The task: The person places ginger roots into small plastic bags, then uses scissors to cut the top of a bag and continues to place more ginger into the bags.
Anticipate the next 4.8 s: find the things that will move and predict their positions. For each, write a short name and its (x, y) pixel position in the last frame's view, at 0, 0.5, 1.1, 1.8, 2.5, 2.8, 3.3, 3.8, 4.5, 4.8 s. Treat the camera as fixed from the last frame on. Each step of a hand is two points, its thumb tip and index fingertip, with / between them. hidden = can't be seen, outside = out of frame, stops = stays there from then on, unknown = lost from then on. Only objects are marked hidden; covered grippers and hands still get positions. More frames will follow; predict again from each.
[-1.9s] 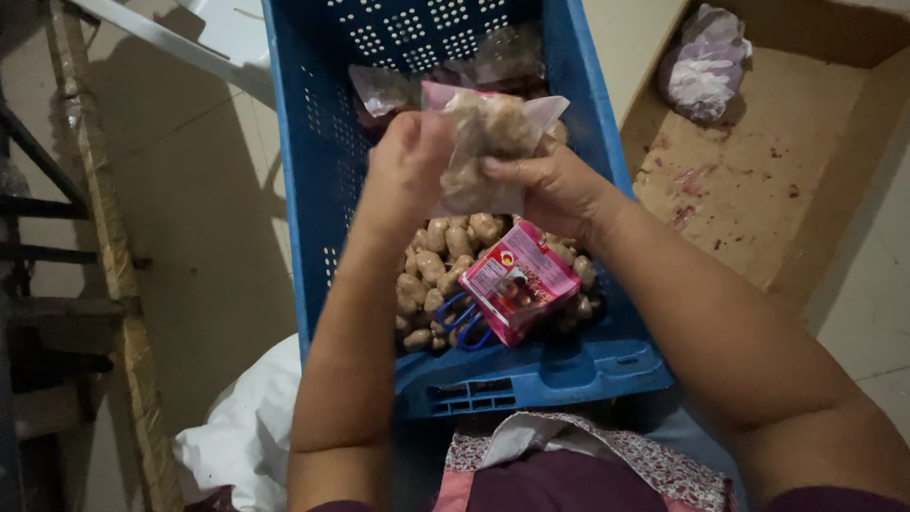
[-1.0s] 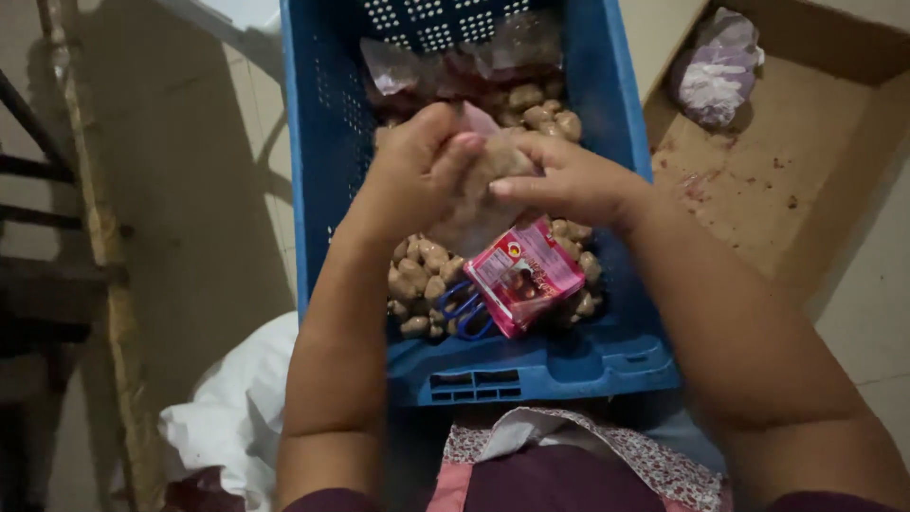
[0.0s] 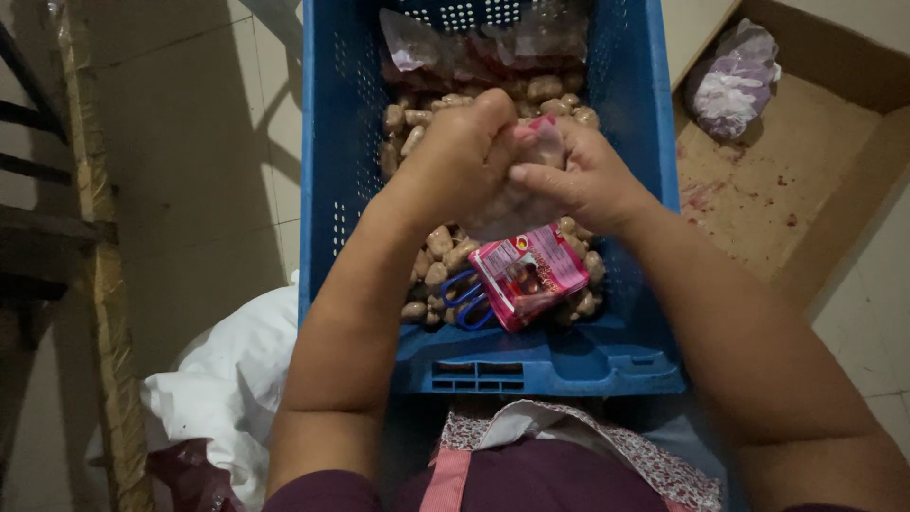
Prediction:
clear and pink plastic bag of ginger: (518, 178) (537, 151) (542, 120) (561, 109) (544, 120) (549, 141) (556, 143) (423, 163) (474, 49) (467, 50)
left hand: (519, 130)/(503, 142) (539, 146)/(516, 120) (491, 92)/(484, 111) (524, 162)/(501, 146) (481, 83)/(471, 75) (524, 91)/(515, 118) (520, 91)/(518, 106) (415, 112)/(407, 120) (494, 92)/(489, 87) (531, 248)/(506, 226)
right hand: (516, 174)/(512, 148) (569, 97)/(561, 109) (682, 51)/(578, 67) (598, 75)/(560, 83) (606, 67)/(556, 83) (579, 87)/(555, 104) (577, 84)/(552, 98) (648, 56)/(632, 57) (629, 59)/(616, 62) (585, 82)/(579, 83)

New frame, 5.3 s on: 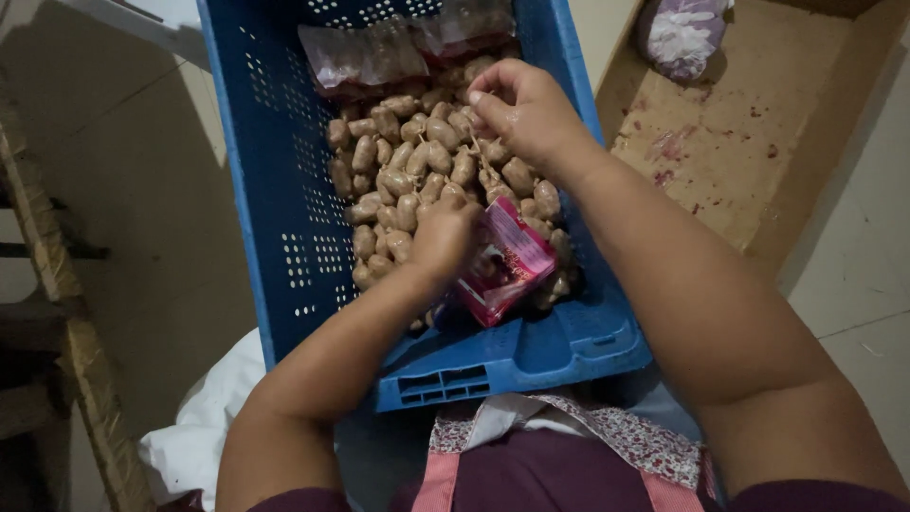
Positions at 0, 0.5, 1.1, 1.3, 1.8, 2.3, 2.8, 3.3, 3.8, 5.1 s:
pink printed plastic bag with clear back: (503, 260) (504, 259) (491, 250) (483, 241) (438, 219) (451, 195) (473, 91) (446, 151) (447, 120) (492, 153)
pink printed plastic bag: hidden hidden hidden hidden hidden (459, 238) (463, 212) (499, 232) stops
left hand: (484, 233)/(481, 220) (479, 226)/(482, 220) (470, 212)/(471, 203) (450, 190)/(452, 185) (421, 171)/(421, 173) (426, 163)/(432, 159) (425, 174)/(444, 177) (464, 162)/(444, 150) (403, 140)/(393, 143) (404, 188)/(405, 188)
right hand: (470, 95)/(471, 97) (469, 103)/(468, 105) (456, 168)/(459, 145) (461, 201)/(458, 165) (464, 207)/(452, 197) (442, 180)/(465, 189) (495, 77)/(503, 74) (440, 138)/(470, 148) (502, 101)/(461, 57) (509, 129)/(486, 117)

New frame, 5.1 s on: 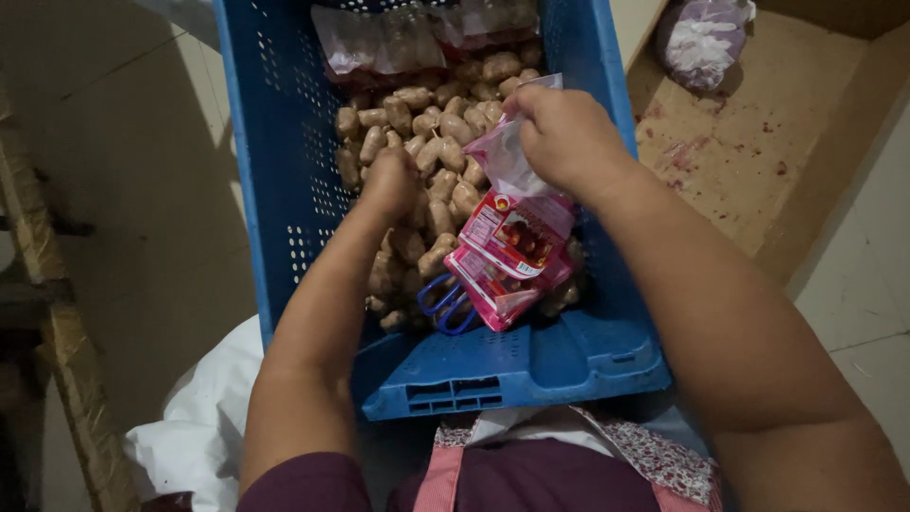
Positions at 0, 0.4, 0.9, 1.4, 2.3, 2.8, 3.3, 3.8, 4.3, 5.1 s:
left hand: (411, 178)/(412, 178) (406, 169)/(405, 170) (413, 174)/(417, 163) (424, 180)/(421, 178) (398, 171)/(407, 173) (415, 173)/(415, 168) (421, 175)/(417, 166) (408, 175)/(406, 180) (388, 163)/(391, 168) (397, 174)/(399, 178)
right hand: (531, 125)/(506, 111) (529, 122)/(506, 108) (529, 121)/(506, 107) (528, 125)/(505, 111) (530, 126)/(507, 110) (528, 124)/(506, 113) (530, 128)/(506, 114) (529, 131)/(505, 117) (528, 132)/(505, 115) (508, 129)/(501, 123)

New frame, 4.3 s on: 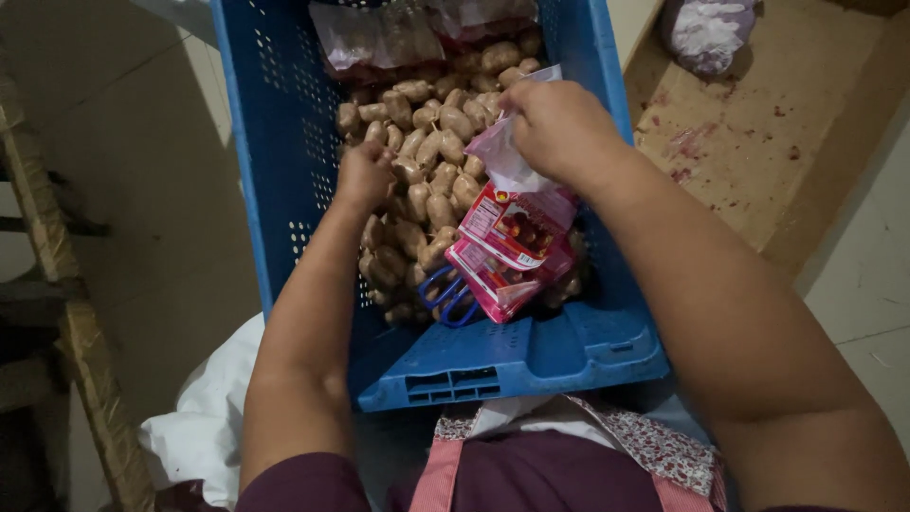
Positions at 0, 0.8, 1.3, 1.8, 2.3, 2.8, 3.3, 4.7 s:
pink printed plastic bag with clear back: (513, 142) (507, 147) (508, 149) (510, 149) (506, 153) (507, 158) (503, 150) (484, 176)
bunch of linked tan ginger pieces: hidden hidden hidden hidden hidden (422, 206) (405, 167) (439, 149)
left hand: (389, 158)/(392, 162) (397, 168)/(399, 172) (420, 175)/(400, 156) (406, 166)/(405, 164) (402, 198)/(404, 197) (439, 207)/(418, 200) (399, 160)/(398, 151) (440, 181)/(441, 161)
right hand: (524, 121)/(501, 106) (503, 119)/(497, 113) (505, 120)/(506, 123) (507, 120)/(508, 119) (505, 122)/(515, 135) (507, 123)/(498, 117) (504, 112)/(504, 115) (463, 189)/(443, 126)

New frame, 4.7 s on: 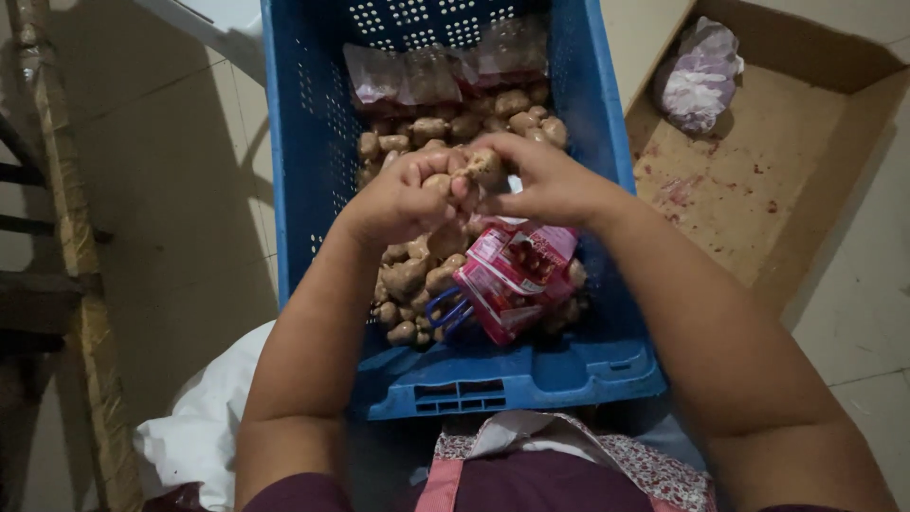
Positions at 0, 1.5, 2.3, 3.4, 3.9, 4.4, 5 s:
blue-handled scissors: (451, 310) (452, 294) (390, 212) (454, 200) (449, 197) (443, 206) (409, 190)
bunch of linked tan ginger pieces: (464, 178) (538, 117) (516, 129) (508, 134) (512, 135) (501, 147) (496, 157)
left hand: (462, 206)/(465, 188) (465, 306)/(464, 302) (420, 267)/(402, 195) (465, 232)/(461, 159) (456, 232)/(457, 165) (458, 239)/(453, 165) (425, 230)/(415, 172)
right hand: (483, 215)/(468, 157) (527, 130)/(539, 104) (505, 145)/(527, 109) (499, 167)/(500, 112) (504, 157)/(510, 103) (509, 179)/(485, 129) (513, 186)/(489, 142)

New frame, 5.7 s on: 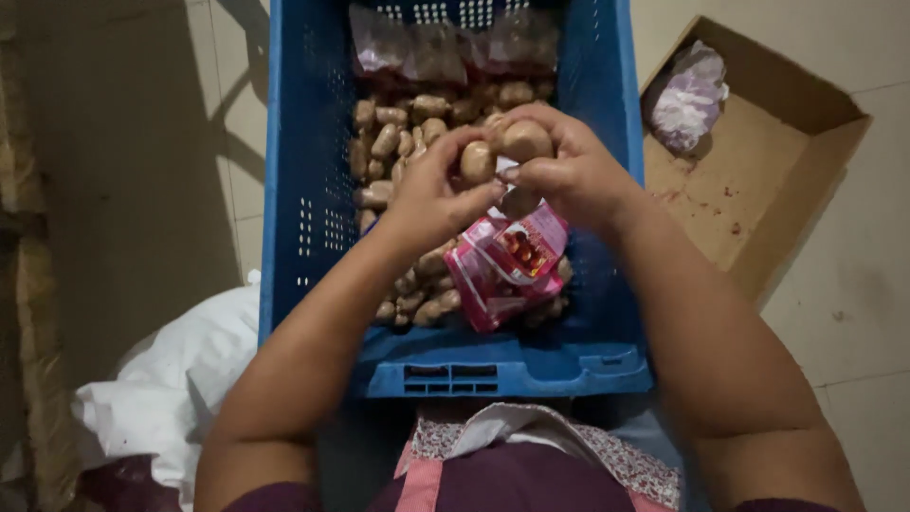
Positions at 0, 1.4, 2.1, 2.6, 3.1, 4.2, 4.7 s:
pink printed plastic bag with clear back: (512, 196) (493, 202) (469, 136) (476, 129) (472, 133) (438, 139) (446, 145)
bunch of linked tan ginger pieces: (505, 156) (439, 166) (437, 165) (441, 179) hidden (448, 136) (460, 139)
left hand: (499, 192)/(484, 128) (427, 173)/(421, 167) (434, 176)/(430, 176) (455, 194)/(465, 168) (455, 175)/(448, 155) (449, 171)/(438, 133) (456, 189)/(440, 148)
right hand: (508, 177)/(503, 121) (489, 163)/(490, 156) (459, 122)/(450, 127) (455, 132)/(455, 143) (426, 160)/(436, 161) (451, 199)/(444, 142) (444, 200)/(439, 168)

